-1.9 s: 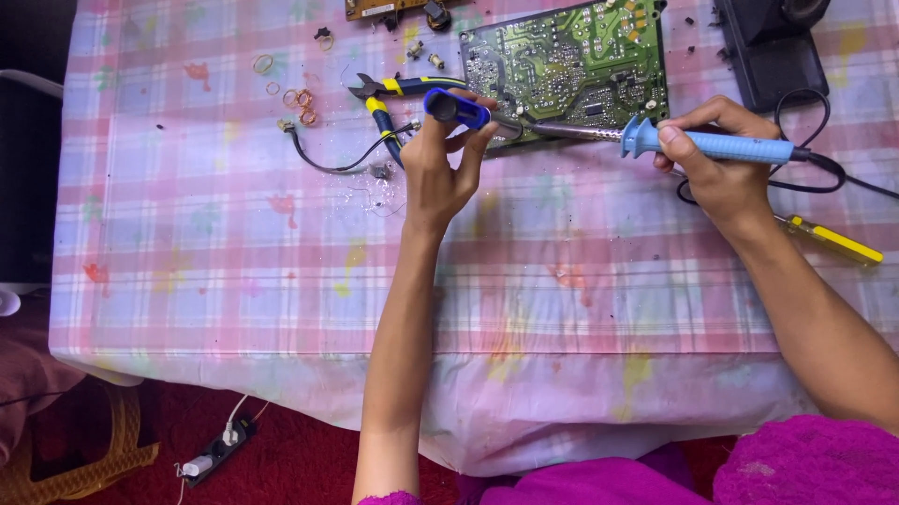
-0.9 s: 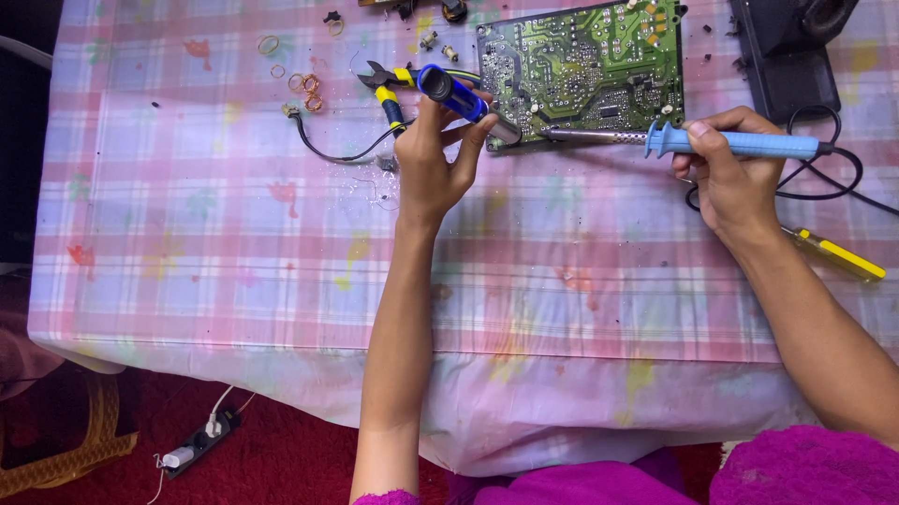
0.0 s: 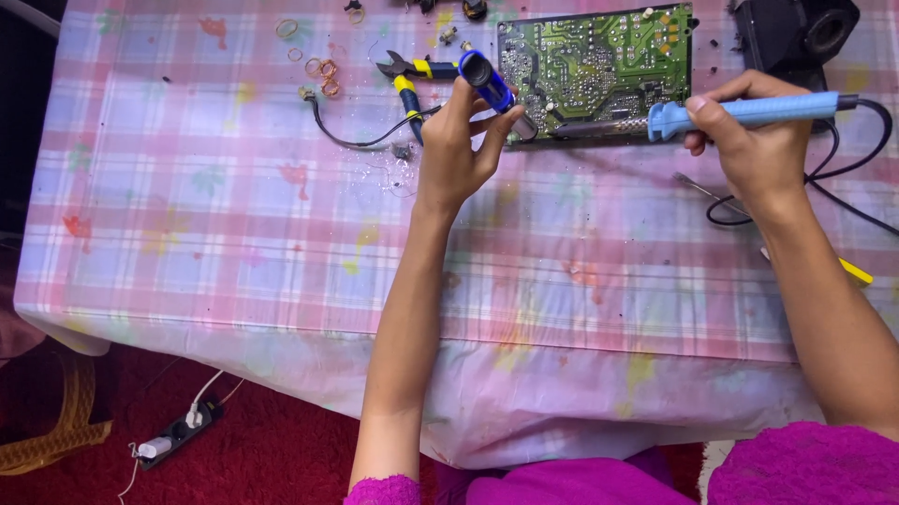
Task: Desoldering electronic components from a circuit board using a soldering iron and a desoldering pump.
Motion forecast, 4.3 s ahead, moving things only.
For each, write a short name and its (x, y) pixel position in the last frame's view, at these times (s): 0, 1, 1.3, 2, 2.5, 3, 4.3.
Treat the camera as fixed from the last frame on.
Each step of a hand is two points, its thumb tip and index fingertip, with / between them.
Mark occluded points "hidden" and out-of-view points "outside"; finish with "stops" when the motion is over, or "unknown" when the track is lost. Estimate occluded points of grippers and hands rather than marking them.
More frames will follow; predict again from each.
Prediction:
light blue soldering iron: (695, 118) (694, 140) (690, 139) (686, 143) (685, 159) (685, 155) (655, 193)
blue and silver desoldering pump: (497, 94) (500, 92) (499, 91) (500, 93) (508, 95) (492, 97) (479, 93)
left hand: (520, 115)/(495, 90) (524, 111)/(504, 80) (521, 107)/(506, 81) (521, 106)/(506, 82) (533, 117)/(509, 85) (520, 106)/(493, 76) (506, 98)/(476, 69)
right hand: (688, 96)/(701, 111) (690, 141)/(701, 130) (705, 134)/(702, 132) (707, 132)/(697, 134) (699, 151)/(698, 154) (696, 156)/(694, 150) (659, 211)/(658, 205)

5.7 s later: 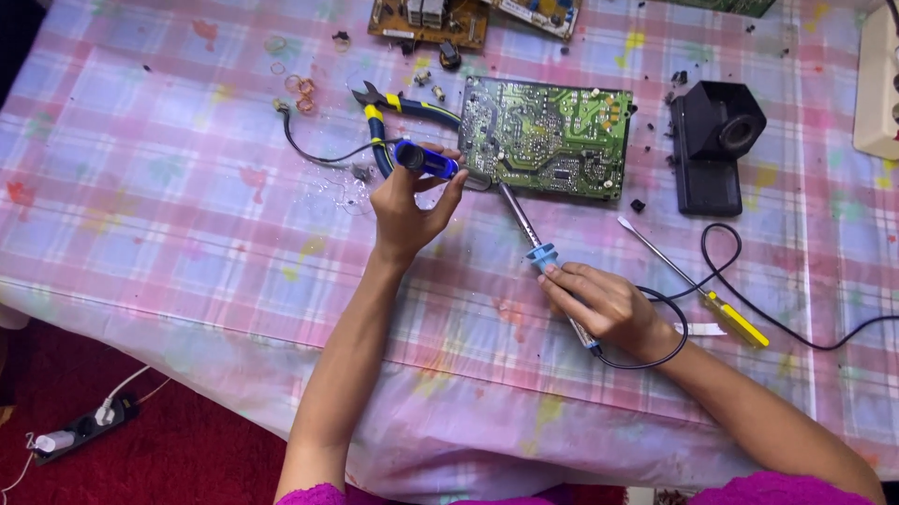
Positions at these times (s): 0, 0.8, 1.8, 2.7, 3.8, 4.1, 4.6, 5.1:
light blue soldering iron: (548, 267) (589, 237) (609, 226) (614, 212) (605, 216) (604, 194) (569, 250) (588, 232)
blue and silver desoldering pump: (440, 166) (406, 154) (400, 190) (429, 152) (431, 158) (428, 155) (420, 152) (419, 150)
left hand: (462, 173)/(440, 153) (428, 149)/(408, 136) (408, 186)/(372, 187) (446, 160)/(429, 141) (456, 167)/(437, 149) (452, 164)/(433, 148) (446, 161)/(425, 141) (443, 157)/(425, 140)
right hand: (550, 291)/(545, 284) (596, 252)/(597, 240) (620, 226)/(620, 221) (633, 211)/(632, 213) (612, 205)/(614, 210) (596, 187)/(604, 188) (571, 271)/(571, 261) (591, 247)/(594, 234)

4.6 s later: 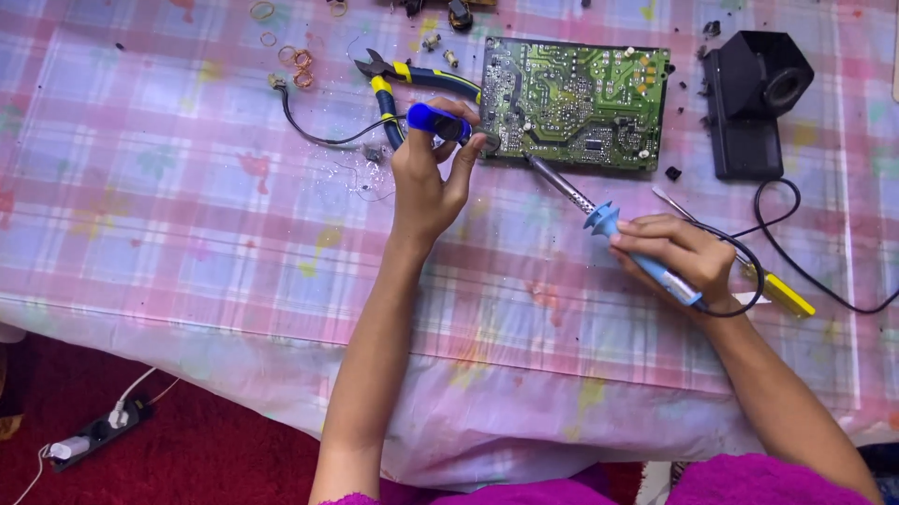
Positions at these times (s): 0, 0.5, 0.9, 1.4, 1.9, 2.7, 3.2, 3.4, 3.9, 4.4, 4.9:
light blue soldering iron: (614, 229) (635, 208) (694, 222) (697, 193) (699, 134) (661, 154) stops
right hand: (617, 251)/(617, 240) (639, 224)/(642, 210) (697, 215)/(703, 215) (692, 181)/(699, 186) (707, 143)/(717, 135) (674, 143)/(677, 145) (680, 140)/(683, 146) (675, 141)/(679, 146) (671, 144)/(677, 147) (670, 143)/(675, 140) (670, 145)/(668, 142)

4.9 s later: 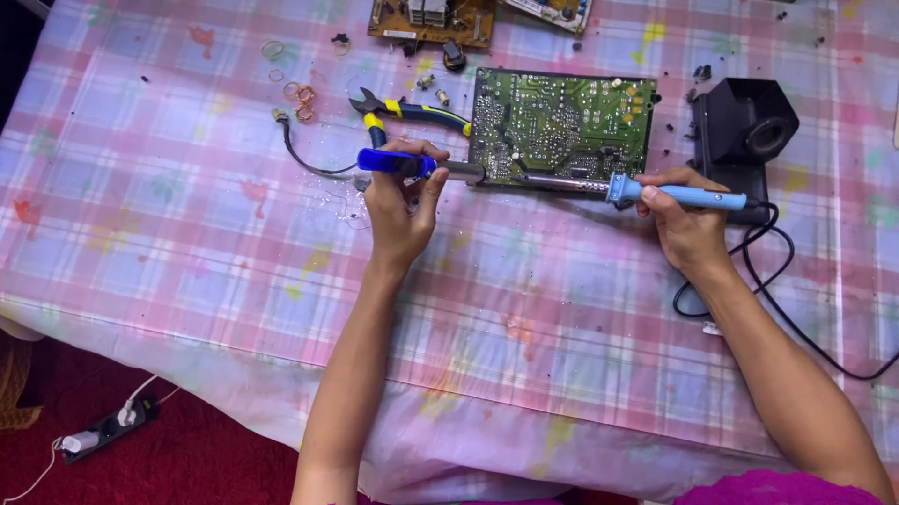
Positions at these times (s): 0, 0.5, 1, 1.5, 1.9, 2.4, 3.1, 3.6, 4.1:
light blue soldering iron: (635, 192) (631, 204) (619, 226) (615, 232) (618, 228) (607, 245) (606, 246) (625, 222) (643, 210)
blue and silver desoldering pump: (419, 167) (418, 168) (426, 175) (449, 190) (447, 188) (448, 186) (456, 192) (460, 194) (504, 139)
left hand: (442, 170)/(420, 151) (441, 173)/(418, 154) (450, 179)/(427, 162) (475, 193)/(452, 180) (470, 194)/(445, 176) (471, 191)/(446, 175) (478, 195)/(455, 180) (483, 200)/(461, 186) (528, 164)/(518, 131)
right hand: (645, 190)/(643, 186) (638, 208)/(643, 203) (622, 235)/(627, 228) (611, 247)/(615, 243) (615, 241)/(619, 236) (609, 264)/(606, 261) (605, 260)/(605, 261) (624, 226)/(632, 220) (649, 207)/(652, 205)

